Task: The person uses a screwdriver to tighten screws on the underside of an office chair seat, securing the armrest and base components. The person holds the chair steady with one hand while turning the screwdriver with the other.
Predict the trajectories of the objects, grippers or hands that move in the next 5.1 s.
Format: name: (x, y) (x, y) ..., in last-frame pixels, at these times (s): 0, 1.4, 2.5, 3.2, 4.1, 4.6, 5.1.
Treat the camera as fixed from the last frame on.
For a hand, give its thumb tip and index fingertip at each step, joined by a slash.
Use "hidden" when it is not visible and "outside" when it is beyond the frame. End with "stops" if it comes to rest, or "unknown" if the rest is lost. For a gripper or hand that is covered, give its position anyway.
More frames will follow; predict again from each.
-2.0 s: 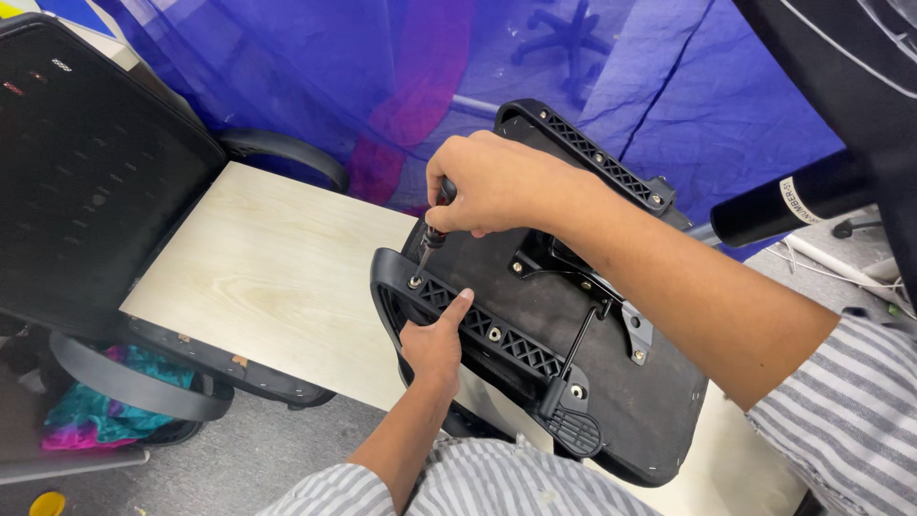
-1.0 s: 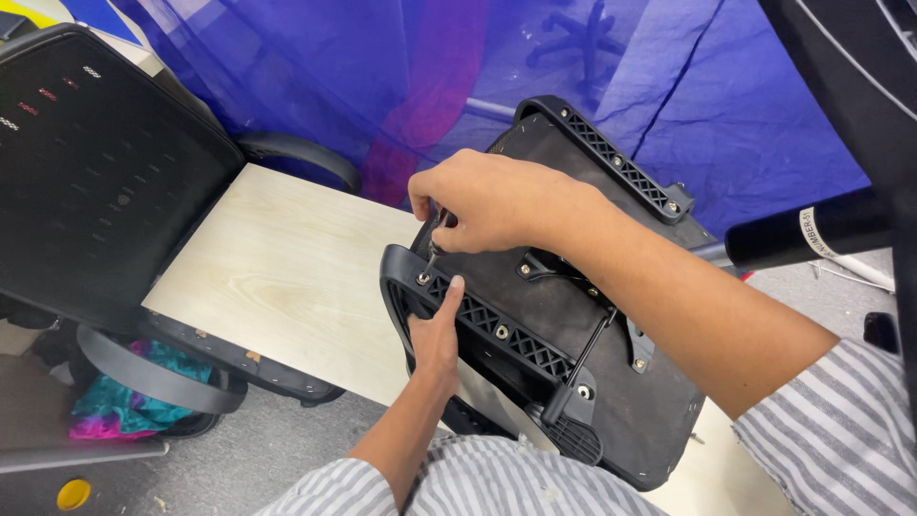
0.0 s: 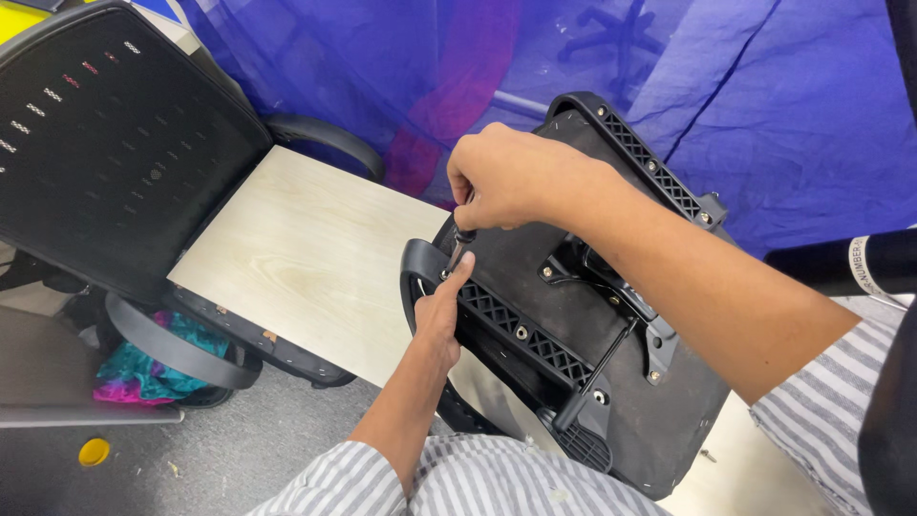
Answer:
red and black screwdriver: (464, 234) (498, 226) (499, 233) (480, 221) (502, 222) (507, 231) (503, 235)
black office chair seat with armrests and wheeled base: (590, 291) (592, 287) (592, 295) (588, 284) (625, 270) (628, 278) (634, 280)
left hand: (472, 265)/(469, 283) (489, 261)/(469, 267) (489, 261)/(473, 269) (490, 260)/(475, 269) (493, 263)/(476, 265) (493, 265)/(481, 271) (492, 266)/(482, 271)
right hand: (473, 220)/(480, 206) (508, 221)/(514, 205) (503, 232)/(507, 220) (476, 184)/(500, 187) (516, 230)/(502, 161) (489, 226)/(509, 172) (529, 243)/(539, 224)

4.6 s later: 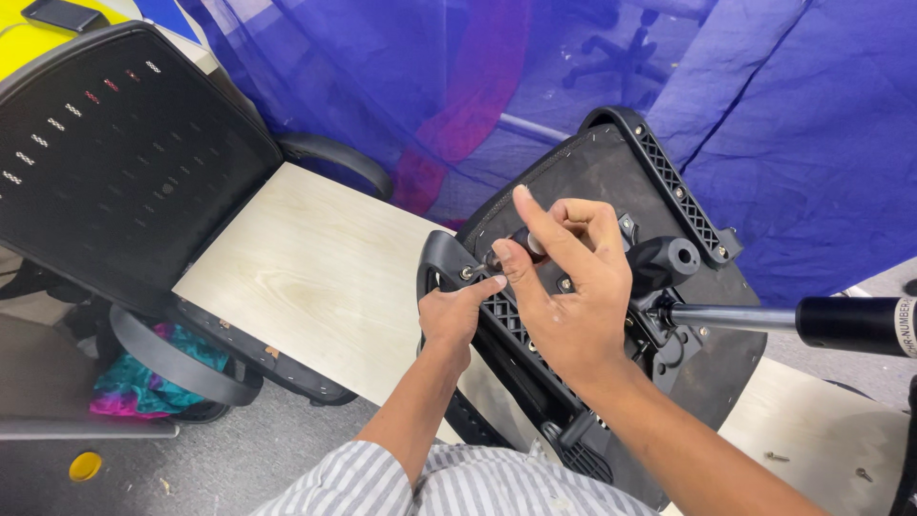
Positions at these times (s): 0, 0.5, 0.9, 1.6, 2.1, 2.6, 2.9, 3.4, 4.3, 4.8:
right hand: (498, 244)/(519, 192) (537, 262)/(548, 243) (516, 244)/(539, 237) (515, 252)/(545, 217) (527, 246)/(557, 213) (525, 247)/(560, 236) (527, 245)/(554, 235) (548, 252)/(559, 224) (520, 254)/(545, 247) (531, 256)/(547, 246)

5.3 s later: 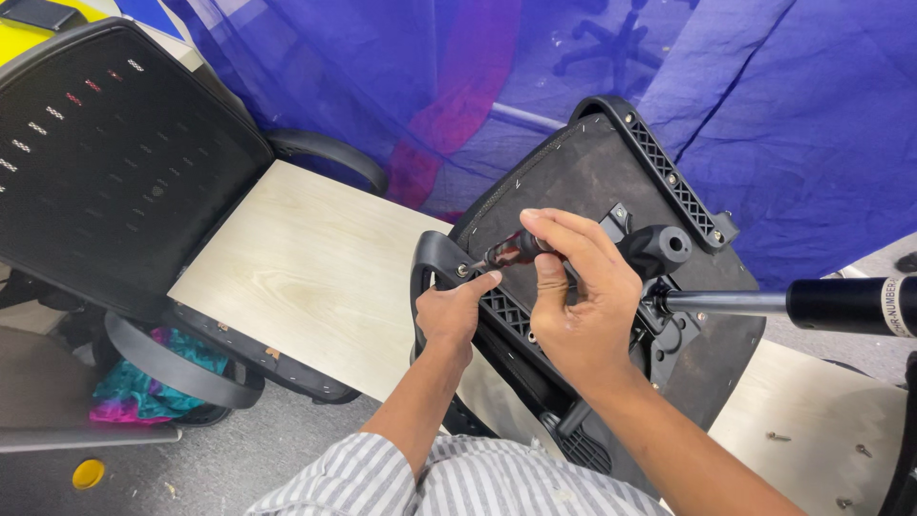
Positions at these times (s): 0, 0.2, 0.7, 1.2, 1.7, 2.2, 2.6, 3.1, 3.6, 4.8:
red and black screwdriver: (512, 251) (513, 246) (509, 253) (508, 246) (515, 242) (505, 255) (510, 252) (490, 237) (503, 214) (479, 239)
black office chair seat with armrests and wheeled base: (639, 290) (639, 291) (614, 286) (600, 294) (604, 295) (602, 300) (600, 305) (591, 289) (601, 276) (592, 287)
left hand: (495, 277)/(478, 283) (498, 278)/(479, 283) (495, 277)/(474, 284) (495, 275)/(483, 279) (500, 276)/(486, 277) (499, 277)/(486, 277) (513, 270)/(458, 293) (501, 287)/(482, 316) (504, 271)/(493, 285) (497, 284)/(481, 295)
right hand: (536, 245)/(529, 212) (511, 246)/(529, 209) (537, 266)/(494, 220) (517, 244)/(535, 225) (536, 248)/(528, 225) (527, 256)/(511, 249) (542, 256)/(516, 250) (515, 237)/(486, 232) (527, 213)/(532, 200) (498, 210)/(533, 233)

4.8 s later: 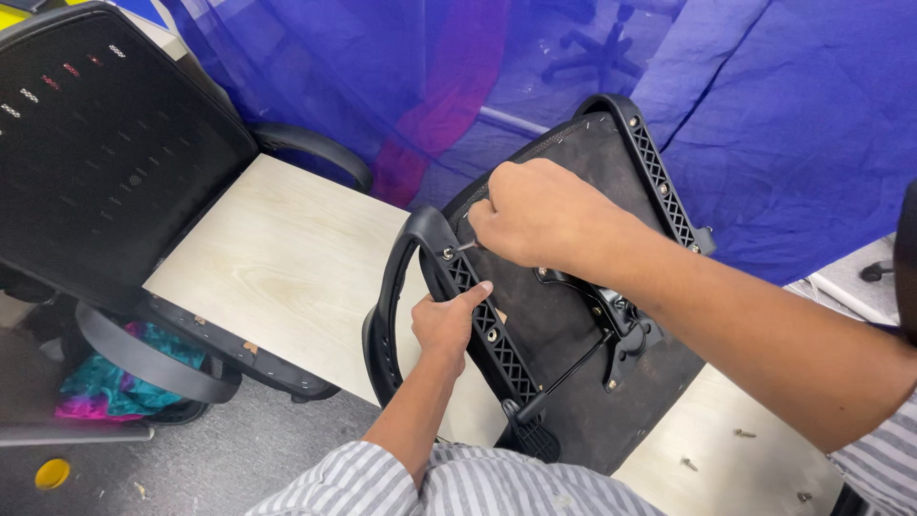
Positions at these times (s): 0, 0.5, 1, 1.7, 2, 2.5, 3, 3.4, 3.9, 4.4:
red and black screwdriver: (474, 242) (463, 243) (455, 248) (454, 247) (451, 250) (518, 257) (751, 289) (777, 255) (810, 211) (808, 201)
black office chair seat with armrests and wheeled base: (580, 292) (582, 303) (581, 297) (581, 300) (579, 301) (589, 281) (588, 287) (595, 281) (608, 276) (610, 274)
left hand: (487, 287)/(471, 296) (486, 287)/(468, 297) (482, 289)/(466, 298) (481, 291)/(464, 301) (491, 288)/(456, 300) (477, 294)/(447, 305) (482, 292)/(466, 298) (492, 290)/(462, 304) (492, 265)/(479, 281) (479, 267)/(468, 284)
right hand: (495, 214)/(528, 238) (489, 249)/(484, 234) (481, 243)/(470, 235) (481, 241)/(478, 231) (483, 249)/(480, 236) (507, 286)/(532, 289) (679, 321)/(685, 321) (739, 275)/(770, 284) (768, 208)/(833, 230) (767, 201)/(830, 218)

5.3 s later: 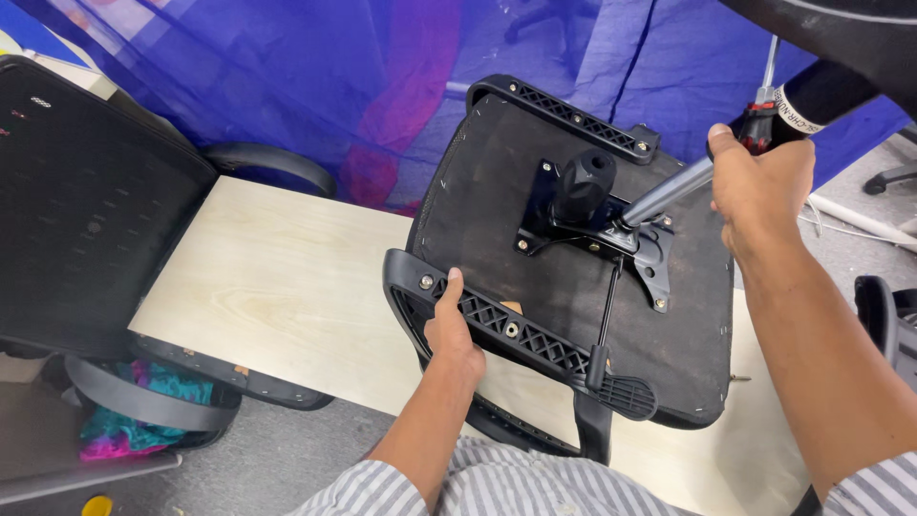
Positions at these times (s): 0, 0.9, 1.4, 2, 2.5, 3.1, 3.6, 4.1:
red and black screwdriver: (758, 118) (603, 176) (480, 184) (460, 207) (455, 214) (430, 226) (428, 227) (420, 224)
black office chair seat with armrests and wheeled base: (587, 236) (566, 239) (560, 245) (558, 249) stops
left hand: (454, 271)/(465, 284) (448, 263)/(441, 276) (450, 264)/(438, 275) (450, 263)/(439, 276) (450, 263)/(438, 276) (447, 263)/(435, 274) stops
right hand: (715, 128)/(736, 150) (612, 199)/(644, 199) (487, 192)/(500, 154) (465, 207)/(468, 181) (457, 217)/(455, 189) (440, 230)/(445, 207) (443, 234)/(419, 221) (406, 246)/(420, 218)

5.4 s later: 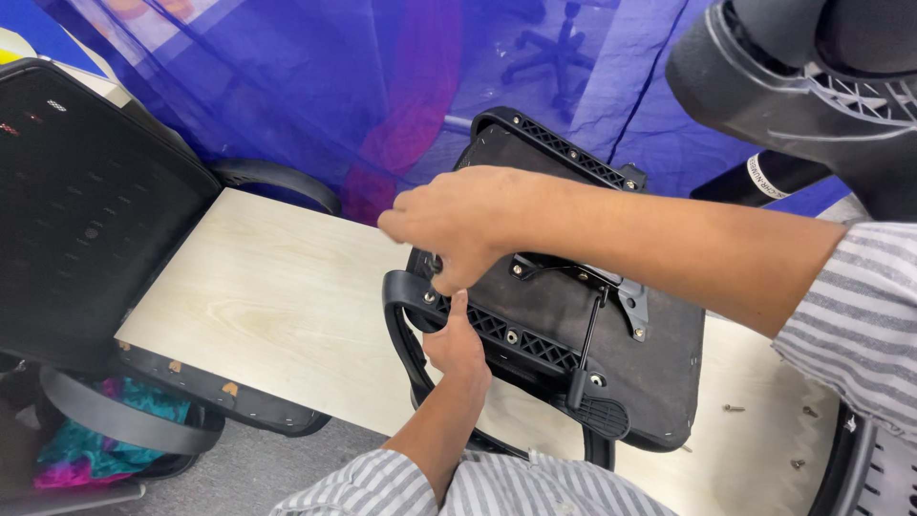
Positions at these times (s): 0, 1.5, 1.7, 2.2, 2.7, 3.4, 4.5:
red and black screwdriver: (436, 265) (428, 294) (470, 285) (706, 291) (685, 246) hidden hidden
black office chair seat with armrests and wheeled base: (563, 281) (560, 279) (563, 277) (568, 265) (568, 269) (586, 273) (596, 284)
left hand: (463, 288)/(450, 296) (459, 291)/(451, 316) (463, 293)/(456, 311) (455, 286)/(459, 314) (455, 291)/(453, 321) (455, 300)/(446, 311) (472, 304)/(466, 322)
right hand: (440, 281)/(415, 236) (446, 278)/(431, 267) (472, 276)/(491, 277) (681, 277)/(671, 275) (648, 216)/(669, 226) (650, 200)/(682, 198) (663, 210)/(694, 199)

